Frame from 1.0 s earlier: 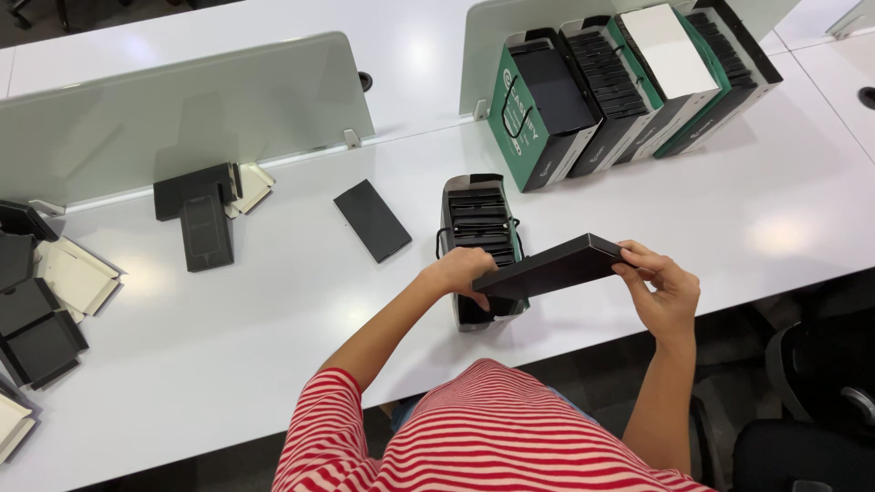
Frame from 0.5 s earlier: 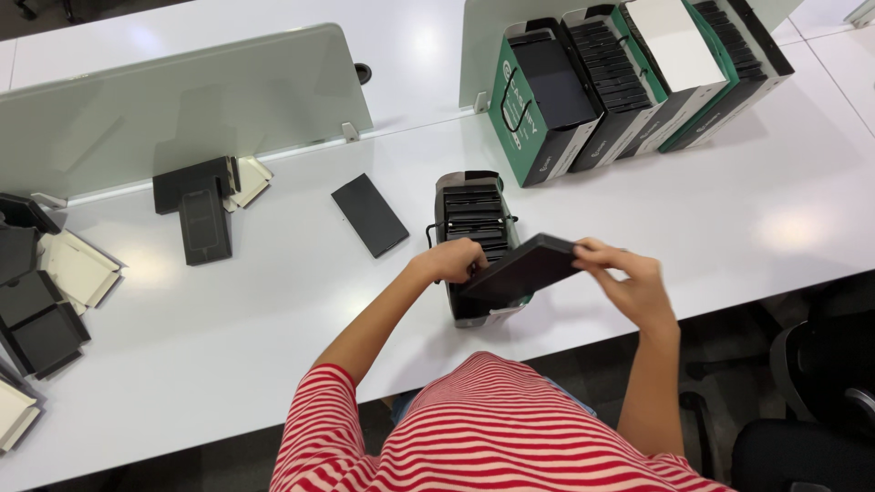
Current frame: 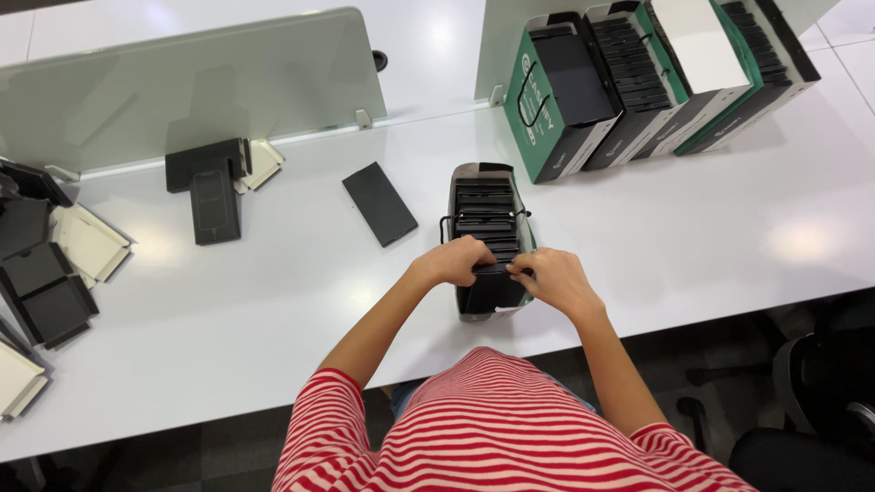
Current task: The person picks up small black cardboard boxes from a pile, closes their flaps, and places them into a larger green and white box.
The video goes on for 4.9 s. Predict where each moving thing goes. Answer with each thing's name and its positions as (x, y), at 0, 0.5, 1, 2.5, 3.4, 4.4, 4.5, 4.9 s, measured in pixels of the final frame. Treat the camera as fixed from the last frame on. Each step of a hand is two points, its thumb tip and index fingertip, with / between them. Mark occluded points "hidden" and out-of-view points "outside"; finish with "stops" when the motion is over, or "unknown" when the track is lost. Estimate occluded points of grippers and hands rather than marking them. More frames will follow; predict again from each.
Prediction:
flat black cardboard box: (379, 204) (379, 204) (379, 204) (380, 207) (364, 292) (382, 296) (383, 296) (372, 292)
left hand: (466, 275)/(487, 269) (483, 276)/(485, 268) (435, 231)/(437, 215) (349, 250)/(360, 251) (344, 274)/(338, 263) (387, 296)/(387, 285) (384, 298)/(385, 289) (371, 297)/(373, 287)
right hand: (513, 275)/(515, 270) (506, 299)/(502, 276) (459, 254)/(472, 237) (372, 246)/(408, 197) (389, 328)/(389, 270) (389, 303)/(382, 279) (388, 306)/(383, 282) (384, 298)/(382, 287)

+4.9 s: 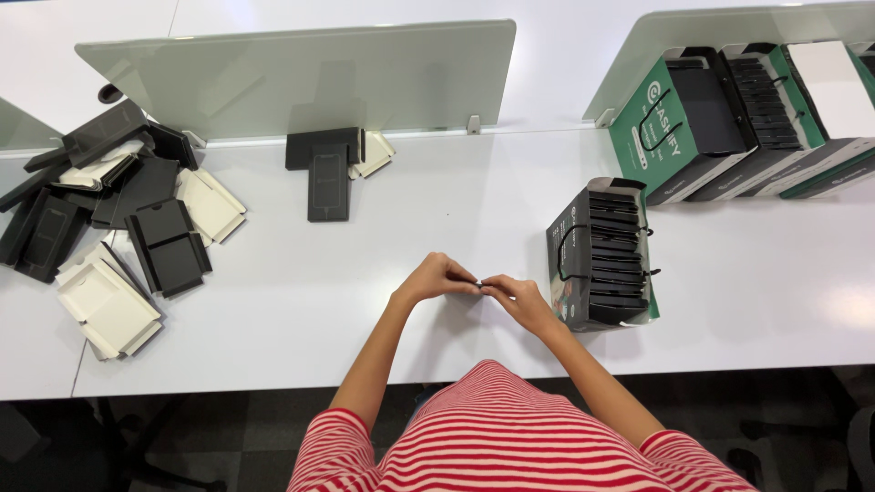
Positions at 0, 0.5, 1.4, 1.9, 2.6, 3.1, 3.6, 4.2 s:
flat black cardboard box: (476, 286) (475, 277) (473, 282) (467, 269) (464, 266) (461, 262) (464, 264) (471, 265)
left hand: (474, 290)/(474, 281) (469, 283)/(468, 273) (468, 277)/(465, 279) (464, 255)/(466, 261) (464, 259)/(468, 252) (462, 251)/(464, 226) (460, 252)/(466, 238) (466, 254)/(474, 255)
right hand: (486, 293)/(483, 282) (492, 283)/(494, 272) (488, 281)/(484, 275) (486, 264)/(485, 258) (484, 261)/(483, 253) (476, 267)/(481, 253) (475, 266)/(485, 246) (487, 267)/(479, 249)

